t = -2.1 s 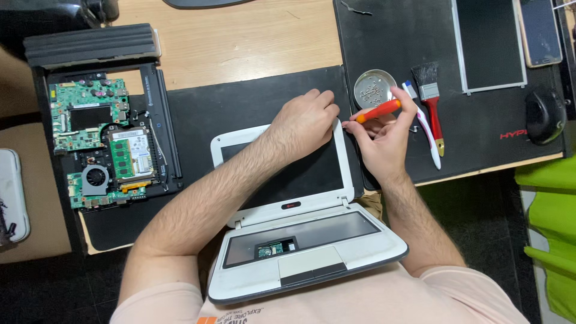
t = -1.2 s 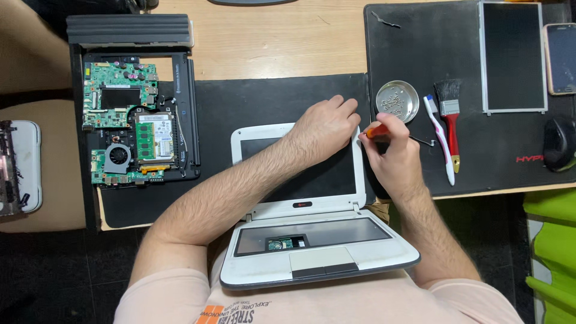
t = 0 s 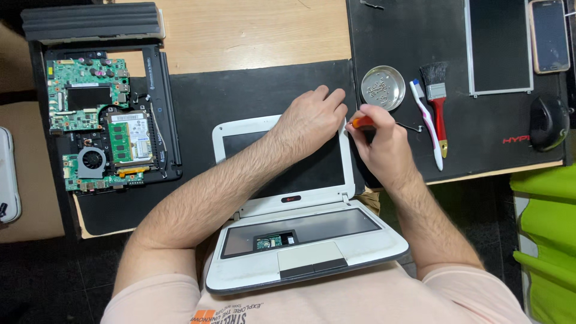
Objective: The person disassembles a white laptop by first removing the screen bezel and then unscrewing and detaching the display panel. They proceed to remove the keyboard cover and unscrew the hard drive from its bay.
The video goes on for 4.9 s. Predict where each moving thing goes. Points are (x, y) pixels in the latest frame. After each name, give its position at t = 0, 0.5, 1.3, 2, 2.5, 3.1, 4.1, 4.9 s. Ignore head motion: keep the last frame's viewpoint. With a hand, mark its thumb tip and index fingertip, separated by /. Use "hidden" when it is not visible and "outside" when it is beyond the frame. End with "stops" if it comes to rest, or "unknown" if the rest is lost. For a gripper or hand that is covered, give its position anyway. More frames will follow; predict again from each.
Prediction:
orange-red screwdriver: (360, 121) (380, 115) (389, 118) (387, 119) (385, 120) stops
left hand: (333, 117)/(333, 111) (335, 122)/(334, 113) (343, 133)/(341, 111) (353, 124)/(326, 106) (345, 122)/(312, 108) (342, 121)/(311, 110) (289, 126)/(254, 117) (277, 122)/(243, 120)
right hand: (355, 125)/(369, 107) (355, 122)/(394, 96) (363, 122)/(418, 91) (364, 123)/(414, 92) (362, 124)/(410, 92) (361, 125)/(408, 92) stops

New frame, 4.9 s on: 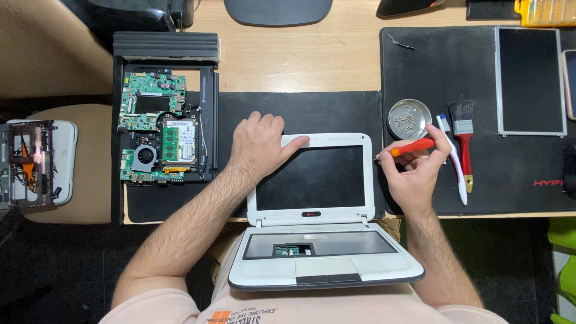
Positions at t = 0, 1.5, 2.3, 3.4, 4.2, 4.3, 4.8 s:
orange-red screwdriver: (408, 148) (387, 159) hidden hidden (398, 149) stops
left hand: (307, 139)/(276, 134) (291, 135)/(261, 138) (284, 139)/(253, 141) (265, 151)/(249, 145) (254, 170)/(245, 176) (254, 172)/(244, 176) (254, 176)/(244, 179)
right hand: (384, 152)/(431, 125) (388, 177)/(387, 148) (359, 147)/(366, 134) (366, 150)/(376, 143) (366, 175)/(372, 160) (364, 178)/(369, 164) (370, 192)/(377, 175)

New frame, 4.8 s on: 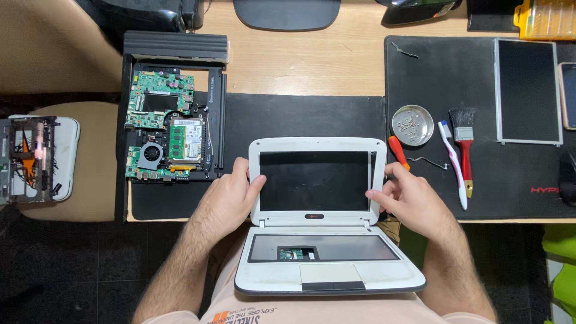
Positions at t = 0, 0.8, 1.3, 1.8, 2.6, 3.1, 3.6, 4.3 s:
white screen bezel: (317, 181) (321, 189) (320, 187) (322, 190) (316, 156) (315, 139) (304, 100) (301, 87)
left hand: (259, 177)/(249, 180) (269, 211)/(250, 192) (262, 221)/(248, 209) (259, 221)/(252, 214) (255, 194)/(258, 170) (258, 188)/(254, 161) (248, 140)/(240, 117) (258, 138)/(248, 118)
right hand: (372, 195)/(378, 179) (361, 214)/(372, 190) (369, 221)/(375, 209) (374, 220)/(374, 202) (384, 190)/(392, 159) (375, 180)/(383, 158) (359, 138)/(363, 118) (354, 128)/(357, 118)

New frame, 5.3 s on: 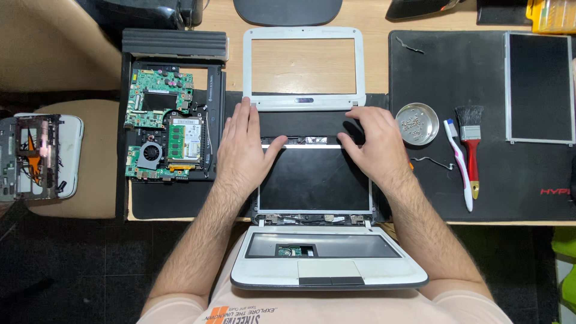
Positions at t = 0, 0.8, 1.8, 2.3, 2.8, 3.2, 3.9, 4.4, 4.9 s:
orange-red screwdriver: (411, 166) hidden (410, 139) (400, 137) (396, 139) (389, 140) (389, 141) (390, 140) (393, 137)
left hand: (286, 136)/(255, 110) (285, 142)/(256, 114) (361, 169)/(363, 154) (361, 174)/(364, 157) (361, 174)/(363, 157) (361, 174)/(361, 157) (361, 178)/(364, 159) stops
right hand: (344, 133)/(347, 114) (368, 127)/(368, 115) (396, 146)/(424, 121) (388, 141)/(421, 125) (382, 143)/(410, 128) (387, 138)/(402, 135) (398, 135)/(395, 130) (405, 130)/(394, 130) (411, 123)/(396, 116)

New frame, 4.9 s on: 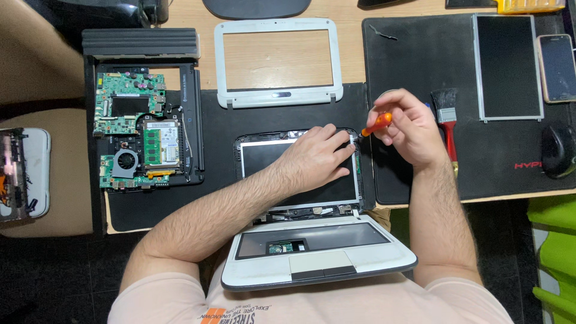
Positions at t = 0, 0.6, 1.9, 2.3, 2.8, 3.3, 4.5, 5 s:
orange-red screwdriver: (376, 124) (374, 123) (373, 113) (374, 125) (377, 122) (381, 112) (438, 85) (409, 96)
left hand: (348, 170)/(349, 149) (348, 171)/(349, 149) (348, 171)/(349, 150) (347, 172)/(348, 149) (347, 172)/(349, 150) (347, 171)/(349, 149) (346, 171)/(346, 150) (297, 132)/(290, 125)
right hand: (393, 109)/(378, 103) (387, 112)/(368, 110) (390, 102)/(368, 94) (391, 109)/(372, 115) (372, 124)/(373, 108) (380, 109)/(373, 92) (430, 80)/(430, 84) (391, 105)/(394, 96)

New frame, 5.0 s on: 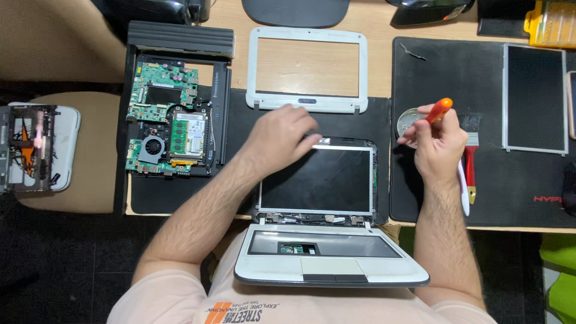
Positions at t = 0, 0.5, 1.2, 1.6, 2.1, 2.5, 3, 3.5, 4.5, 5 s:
orange-red screwdriver: (434, 114) (431, 116) (432, 119) (413, 130) (415, 144) (422, 142) (413, 145) (412, 145) (400, 147) (311, 129)
left hand: (319, 137)/(313, 130) (300, 125)/(297, 131) (312, 127)/(309, 133) (313, 137)/(312, 134) (329, 136)/(320, 139) (319, 136)/(318, 135) (303, 134)/(300, 134) (276, 135)/(281, 135) (272, 136)/(280, 136) (262, 151)/(276, 138)
right hand: (415, 121)/(418, 113) (421, 122)/(416, 117) (424, 126)/(415, 119) (398, 131)/(395, 124) (394, 135)/(382, 122) (400, 131)/(385, 128) (390, 133)/(376, 127) (396, 134)/(381, 130) (387, 137)/(376, 139) (302, 147)/(304, 100)

